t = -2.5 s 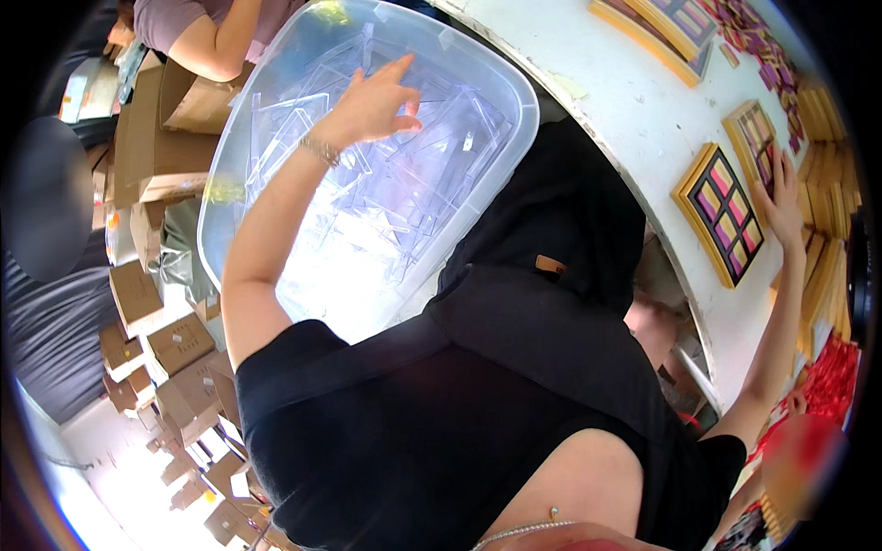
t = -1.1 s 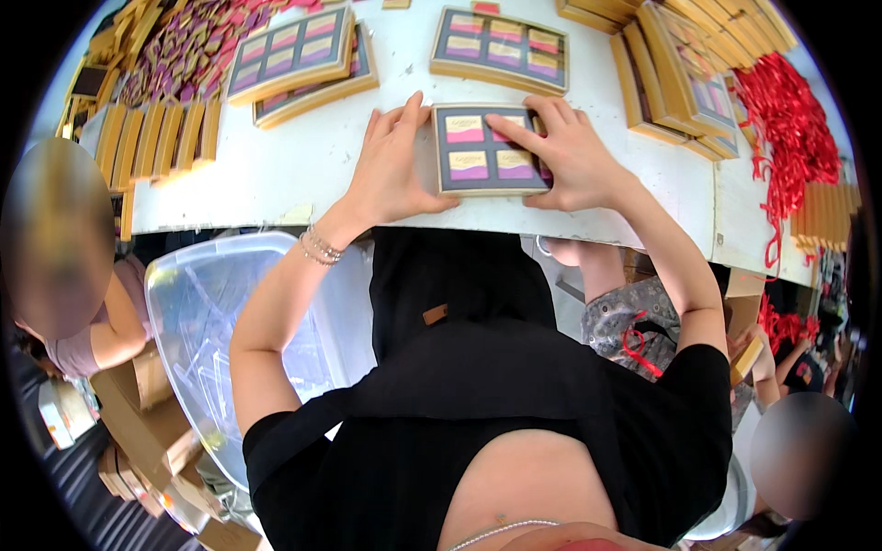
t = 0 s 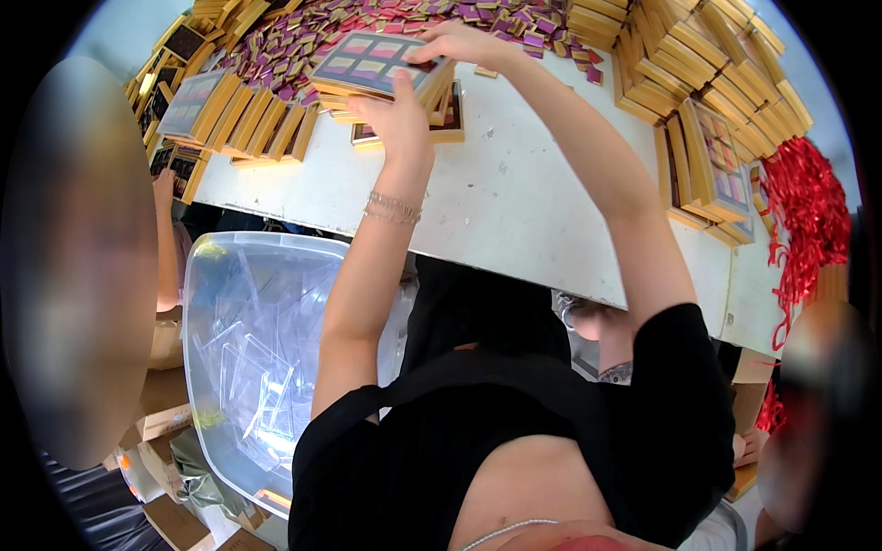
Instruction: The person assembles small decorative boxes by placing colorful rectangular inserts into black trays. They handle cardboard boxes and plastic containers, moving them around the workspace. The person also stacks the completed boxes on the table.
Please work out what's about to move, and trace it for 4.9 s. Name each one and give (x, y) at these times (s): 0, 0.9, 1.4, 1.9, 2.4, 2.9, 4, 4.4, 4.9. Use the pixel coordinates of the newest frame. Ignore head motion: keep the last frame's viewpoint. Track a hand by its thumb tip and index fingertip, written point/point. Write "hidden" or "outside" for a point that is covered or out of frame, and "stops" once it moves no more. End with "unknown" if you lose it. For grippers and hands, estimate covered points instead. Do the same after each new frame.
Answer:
gold box with colorful inserts: (375, 63) outside hidden hidden (752, 26) hidden outside hidden hidden
short stack of filled gold boxes: (386, 94) (601, 9) hidden hidden (760, 34) hidden hidden hidden hidden
short stack of filled gold boxes: (413, 124) (614, 54) hidden hidden hidden hidden hidden hidden hidden
left hand: (407, 73)/(356, 75) outside unknown
right hand: (407, 49)/(405, 47) outside unknown

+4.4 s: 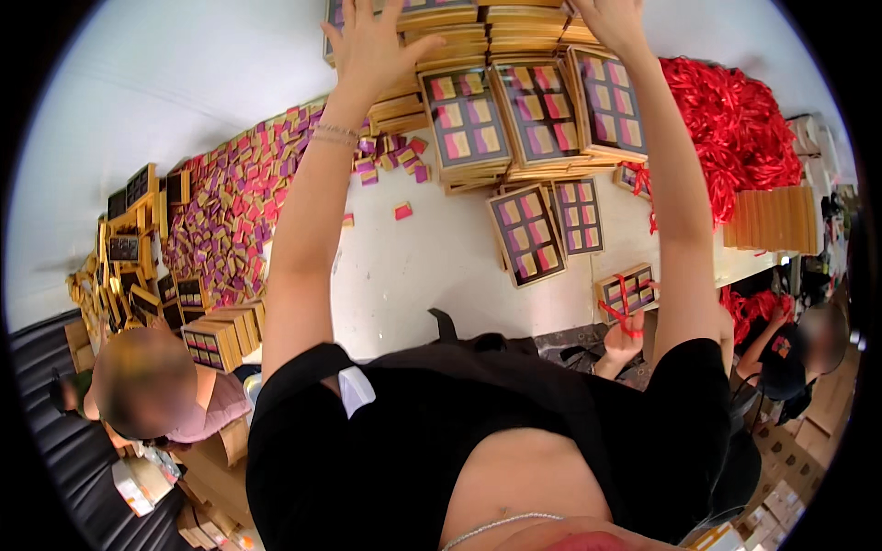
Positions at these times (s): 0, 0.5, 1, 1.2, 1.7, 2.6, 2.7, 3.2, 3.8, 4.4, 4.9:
tall stack of filled gold boxes: (223, 339) (223, 339) (223, 339) (223, 339) (223, 339) (234, 350) (233, 346) (424, 164) (572, 113) (681, 109) (624, 131)
left hand: (434, 37)/outside (364, 59)/(312, 34) (304, 51)/(341, 29) (314, 33)/(355, 14) (214, 380)/(217, 378) unknown
right hand: outside (581, 115)/(613, 76) (332, 55)/(322, 15) (338, 18)/outside (208, 239)/(215, 220) (205, 327)/(215, 325) (211, 320)/(219, 316) (453, 100)/(429, 98) (621, 34)/(585, 24) (705, 94)/(680, 79) (651, 95)/(632, 88)

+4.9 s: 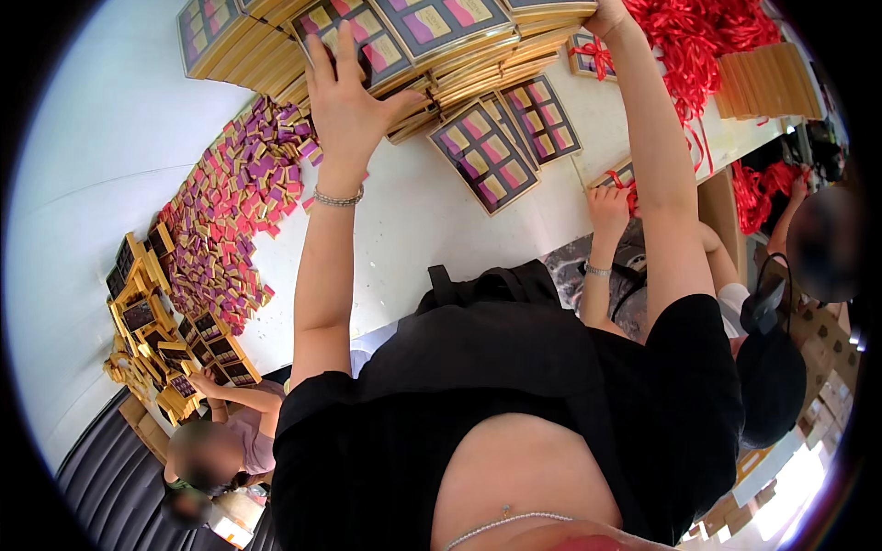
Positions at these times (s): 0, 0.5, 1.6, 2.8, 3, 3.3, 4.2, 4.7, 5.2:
tall stack of filled gold boxes: (549, 14) outside hidden hidden hidden hidden hidden hidden hidden
black tray with gold rim: hidden hidden hidden (156, 249) (156, 249) (156, 249) (209, 255) (403, 240) (363, 233)
black tray with gold rim: hidden hidden hidden hidden hidden hidden (181, 301) (350, 295) (293, 249)
black tray with gold rim: hidden hidden hidden hidden hidden hidden (191, 306) (353, 317) (326, 260)
left hand: (419, 93)/(347, 26) (311, 104)/(336, 84) (429, 348)/(433, 345) (246, 337)/(242, 323) (183, 294)/(163, 303) (169, 267)/(150, 272) (208, 296)/(201, 297) (350, 322)/(338, 308) (325, 275)/(292, 267)
right hand: outside (616, 10)/outside (388, 273)/(375, 239) (411, 269)/(388, 245) (355, 262)/(328, 239) (178, 231)/(152, 231) (224, 257)/(213, 264) (457, 239)/(421, 242) (339, 207)/(316, 209)

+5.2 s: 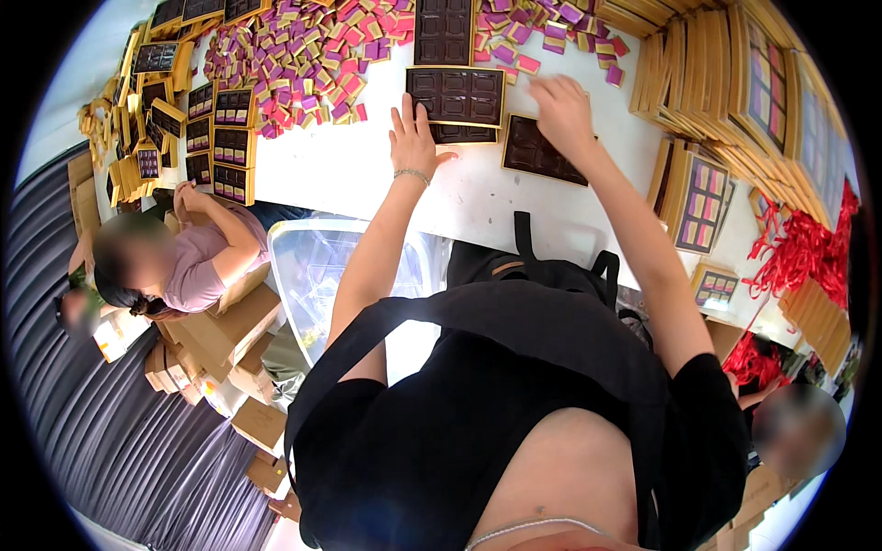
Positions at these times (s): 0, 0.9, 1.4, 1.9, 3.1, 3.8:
black tray with gold rim: (547, 149) (557, 142) (563, 141) (563, 141) (563, 141) (571, 228)
black tray with gold rim: (456, 95) (461, 117) (465, 116) (465, 116) (465, 116) hidden
black tray with gold rim: hidden hidden outside (462, 195) (457, 170) (457, 170)
stack of black trays with gold rims: hidden hidden hidden hidden outside (467, 115)
left hand: (444, 144)/(419, 109) (436, 126)/(421, 94) outside (438, 230)/(442, 174) outside/(229, 8) (434, 113)/(483, 83)
right hand: (542, 104)/(524, 85) (558, 170)/(541, 114) (503, 70)/(500, 9) (594, 141)/(631, 128) outside (609, 198)/(603, 190)

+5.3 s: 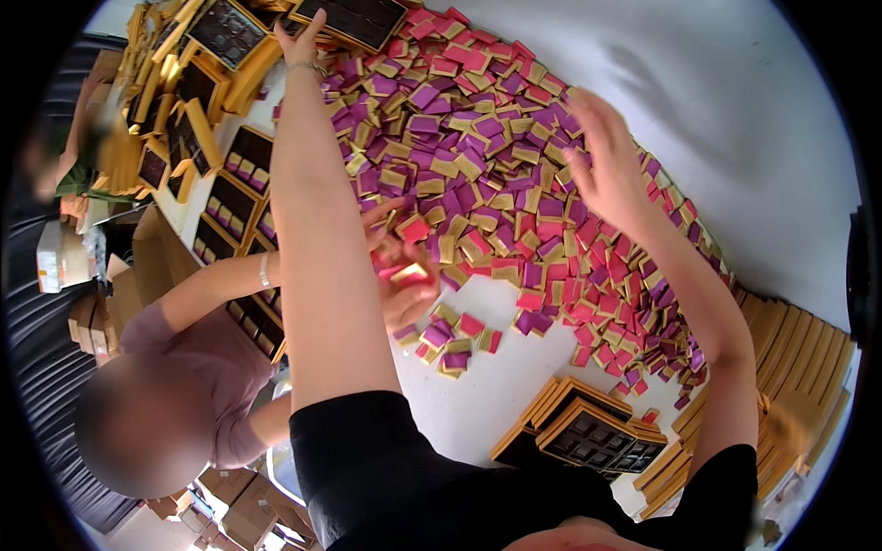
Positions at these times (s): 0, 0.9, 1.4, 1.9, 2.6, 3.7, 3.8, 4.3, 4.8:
black tray with gold rim: hidden (607, 520) (595, 473) (596, 496) stops
black tray with gold rim: (353, 18) (601, 478) (542, 477) (547, 467) stops
stack of black trays with gold rims: hidden hidden hidden hidden (322, 46) (656, 176) (653, 184) (684, 153) (486, 63)
left hand: (325, 21)/(281, 27) (591, 359)/(600, 300) (495, 431)/(469, 425) (448, 357)/(406, 332) (318, 65)/(308, 72) outside/(278, 6) outside/(280, 7) (367, 15)/outside (456, 64)/(416, 20)
right hand: (575, 151)/(578, 104) (782, 395)/(790, 355) (609, 465)/(625, 453) (666, 462)/(695, 456) (615, 105)/(639, 45) (682, 219)/(672, 173) (680, 226)/(667, 178) (700, 191)/(686, 149) (519, 57)/(510, 31)

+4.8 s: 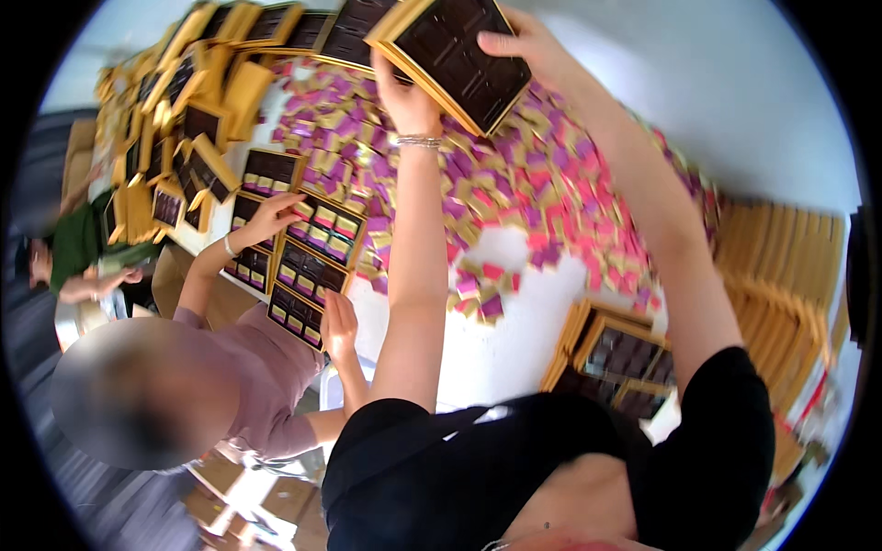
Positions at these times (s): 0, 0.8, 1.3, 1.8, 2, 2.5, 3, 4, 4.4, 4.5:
stack of black trays with gold rims: (455, 58) (659, 384) (647, 409) (648, 406) (648, 406) (684, 376) (664, 363) (671, 403) stops
black tray with gold rim: hidden (620, 336) (615, 337) (616, 328) (623, 333) (640, 356) (599, 345) (510, 349) (536, 337) (536, 337)
left hand: (430, 62)/(390, 34) (599, 340)/(621, 306) (568, 394)/(581, 374) (594, 353)/(612, 343) (604, 351)/(613, 347) (634, 375)/(631, 351) (581, 350)/(569, 304) (493, 330)/(475, 292) (510, 303)/(503, 278) (466, 246)/(453, 217)
right hand: (478, 48)/(466, 28) (665, 380)/(666, 359) (649, 404)/(657, 383) (635, 395)/(663, 371) (635, 397)/(661, 374) (702, 384)/(708, 363) (692, 368)/(689, 354) (607, 379)/(626, 350) (598, 379)/(613, 352) (599, 380)/(614, 351)

